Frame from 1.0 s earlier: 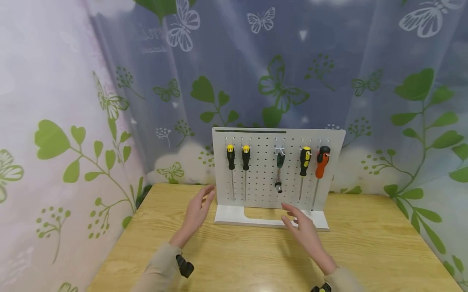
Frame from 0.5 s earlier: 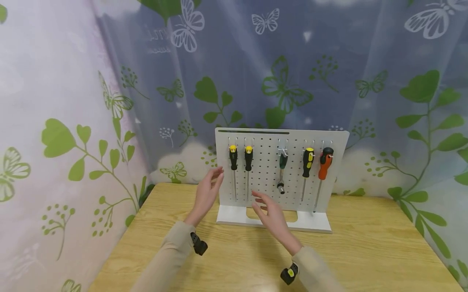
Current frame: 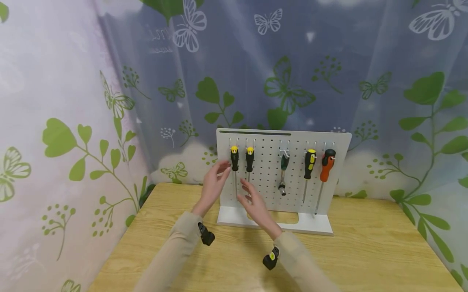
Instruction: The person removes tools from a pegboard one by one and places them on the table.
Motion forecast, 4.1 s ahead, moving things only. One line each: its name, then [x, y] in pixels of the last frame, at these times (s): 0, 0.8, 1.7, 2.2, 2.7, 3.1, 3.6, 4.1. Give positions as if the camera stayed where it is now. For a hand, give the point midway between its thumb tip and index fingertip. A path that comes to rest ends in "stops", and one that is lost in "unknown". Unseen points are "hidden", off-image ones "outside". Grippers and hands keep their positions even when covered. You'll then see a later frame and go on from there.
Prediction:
black screwdriver with yellow cap: [235, 169] [234, 171] [235, 173] [234, 176] [234, 177] [233, 179] [230, 190] [225, 208]
left hand: [231, 163] [232, 160] [233, 163] [233, 165] [233, 166] [232, 168] [229, 179] [225, 196]
right hand: [239, 184] [235, 182] [235, 188] [234, 193] [233, 194] [233, 196] [230, 208] [225, 225]

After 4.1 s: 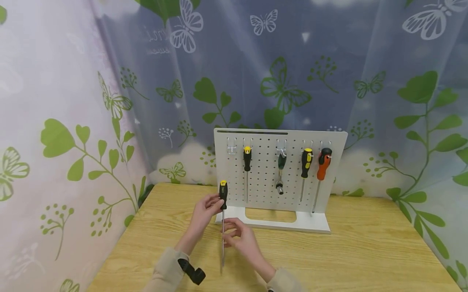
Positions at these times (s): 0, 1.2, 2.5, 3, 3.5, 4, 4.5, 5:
black screwdriver with yellow cap: [223, 207] [218, 233] [217, 244] stops
left hand: [223, 195] [218, 220] [218, 231] [218, 233] [217, 233] [216, 231] [212, 222] [215, 205]
right hand: [223, 224] [217, 250] [216, 261] [216, 262] [217, 257] [218, 251] [225, 241] [236, 224]

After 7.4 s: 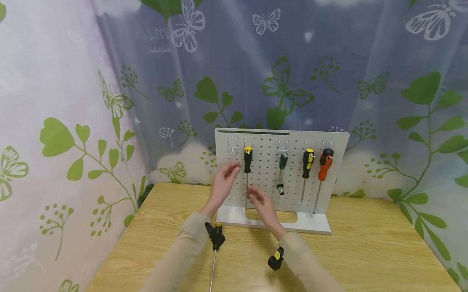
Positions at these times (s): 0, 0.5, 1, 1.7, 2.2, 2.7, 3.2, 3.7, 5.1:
black screwdriver with yellow cap: [247, 170] [248, 171] [248, 172] [248, 175] [248, 177] [248, 179] [246, 185] [242, 194] [239, 217]
left hand: [239, 165] [245, 158] [247, 160] [247, 162] [247, 163] [246, 166] [245, 171] [241, 179] [237, 202]
right hand: [248, 189] [246, 192] [247, 193] [246, 199] [245, 201] [245, 204] [244, 210] [241, 217] [238, 239]

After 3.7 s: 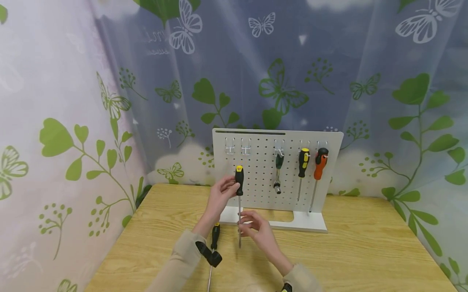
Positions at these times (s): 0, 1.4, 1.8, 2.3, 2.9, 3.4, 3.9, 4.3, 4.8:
black screwdriver with yellow cap: [239, 193] [236, 216] [235, 221] [235, 228] [235, 233] [236, 238] [235, 243] [235, 246] [235, 248]
left hand: [238, 178] [234, 201] [234, 205] [234, 211] [235, 218] [235, 224] [235, 227] [235, 230] [235, 230]
right hand: [239, 216] [235, 238] [235, 241] [234, 245] [234, 251] [235, 256] [234, 261] [233, 264] [234, 266]

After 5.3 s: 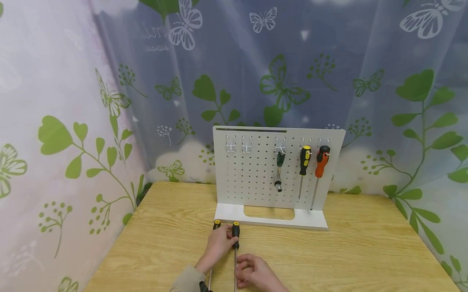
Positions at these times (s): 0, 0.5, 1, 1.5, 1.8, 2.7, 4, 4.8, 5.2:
left hand: [235, 228] [235, 229] [234, 229] [234, 227] [234, 221] [250, 190] [277, 165] stops
right hand: [236, 262] [236, 262] [235, 259] [240, 252] [245, 244] [273, 204] [284, 182] [282, 186] [283, 188]

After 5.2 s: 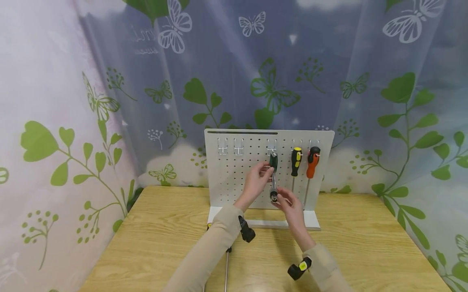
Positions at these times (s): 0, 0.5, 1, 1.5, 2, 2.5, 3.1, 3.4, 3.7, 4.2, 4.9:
green-handled ratchet wrench: [273, 177] [275, 179] [275, 182] [271, 189] [266, 206] [260, 219] [255, 232] [254, 236] [253, 240] [253, 245] [254, 249]
left hand: [271, 166] [272, 167] [272, 168] [268, 176] [264, 190] [257, 204] [253, 215] [251, 220] [251, 223] [251, 227] [252, 232]
right hand: [275, 189] [276, 191] [276, 194] [272, 202] [267, 217] [262, 230] [257, 241] [255, 247] [255, 252] [255, 257] [255, 254]

